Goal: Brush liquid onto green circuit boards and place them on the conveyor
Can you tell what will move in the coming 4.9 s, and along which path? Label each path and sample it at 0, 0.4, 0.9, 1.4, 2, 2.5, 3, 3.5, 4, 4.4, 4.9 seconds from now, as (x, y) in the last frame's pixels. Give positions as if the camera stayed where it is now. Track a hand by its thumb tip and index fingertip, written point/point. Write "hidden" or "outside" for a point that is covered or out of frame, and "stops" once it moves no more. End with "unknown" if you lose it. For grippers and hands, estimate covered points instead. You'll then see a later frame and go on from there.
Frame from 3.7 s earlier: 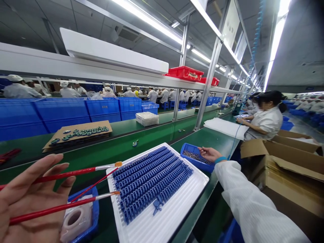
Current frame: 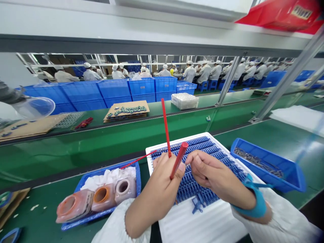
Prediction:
pair of red brushes: (173, 150) (130, 151) (111, 160) (115, 158) (112, 159) (114, 158) (116, 156) (153, 146) (174, 161) (175, 164) (165, 157)
left hand: (183, 163)/(182, 177) (161, 157)/(171, 152) (111, 145)/(132, 137) (115, 143)/(134, 138) (118, 147)/(135, 142) (122, 143)/(136, 141) (128, 144)/(144, 145) (172, 155)/(179, 155) (181, 164)/(186, 165) (182, 165)/(185, 162) (175, 159)/(178, 162)
right hand: (194, 157)/(190, 166) (196, 138)/(196, 142) (187, 142)/(190, 140) (187, 142)/(190, 140) (188, 142)/(190, 140) (186, 142)/(188, 141) (184, 140)/(187, 140) (187, 145)/(185, 148) (178, 152)/(186, 163) (175, 150)/(182, 159) (183, 159)/(180, 159)

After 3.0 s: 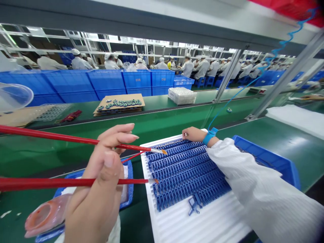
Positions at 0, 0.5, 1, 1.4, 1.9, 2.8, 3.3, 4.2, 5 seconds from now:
pair of red brushes: (91, 162) (147, 145) (171, 163) (172, 165) (161, 158) (88, 160) (92, 159) (90, 159) (94, 157)
left hand: (111, 144)/(134, 146) (169, 156)/(177, 155) (179, 167)/(184, 167) (180, 167)/(184, 163) (172, 161)/(175, 164) (116, 144)/(127, 136) (120, 144)/(131, 137) (119, 144)/(130, 137) (123, 144)/(133, 138)
right hand: (180, 136)/(183, 137) (187, 144)/(183, 147) (177, 155)/(184, 164) (174, 152)/(180, 160) (183, 162)/(179, 161) (185, 138)/(188, 136) (185, 138)/(187, 136) stops

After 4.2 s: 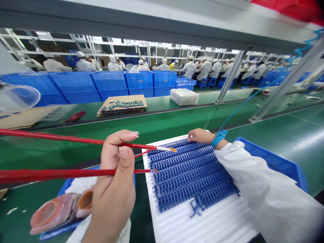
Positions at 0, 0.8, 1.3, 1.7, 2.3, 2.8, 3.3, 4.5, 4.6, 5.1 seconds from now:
pair of red brushes: (96, 157) (100, 156) (99, 155) (148, 146) (186, 180) (184, 174) (170, 160) hidden hidden hidden
handful of small metal springs: hidden hidden hidden (201, 143) (203, 180) (205, 175) (207, 167) hidden hidden hidden
small metal spring: hidden hidden hidden hidden (194, 180) (189, 172) (183, 163) hidden hidden hidden
left hand: (124, 143)/(134, 137) (128, 143)/(137, 138) (130, 142)/(138, 137) (164, 155)/(170, 152) (178, 179)/(192, 179) (178, 170)/(184, 173) (174, 162)/(177, 170) unknown
right hand: (186, 140)/(189, 138) (186, 139)/(188, 138) (185, 135)/(189, 137) (191, 142)/(181, 143) (188, 206)/(179, 171) (186, 191)/(177, 167) (187, 168)/(186, 173) (188, 138)/(190, 138) stops

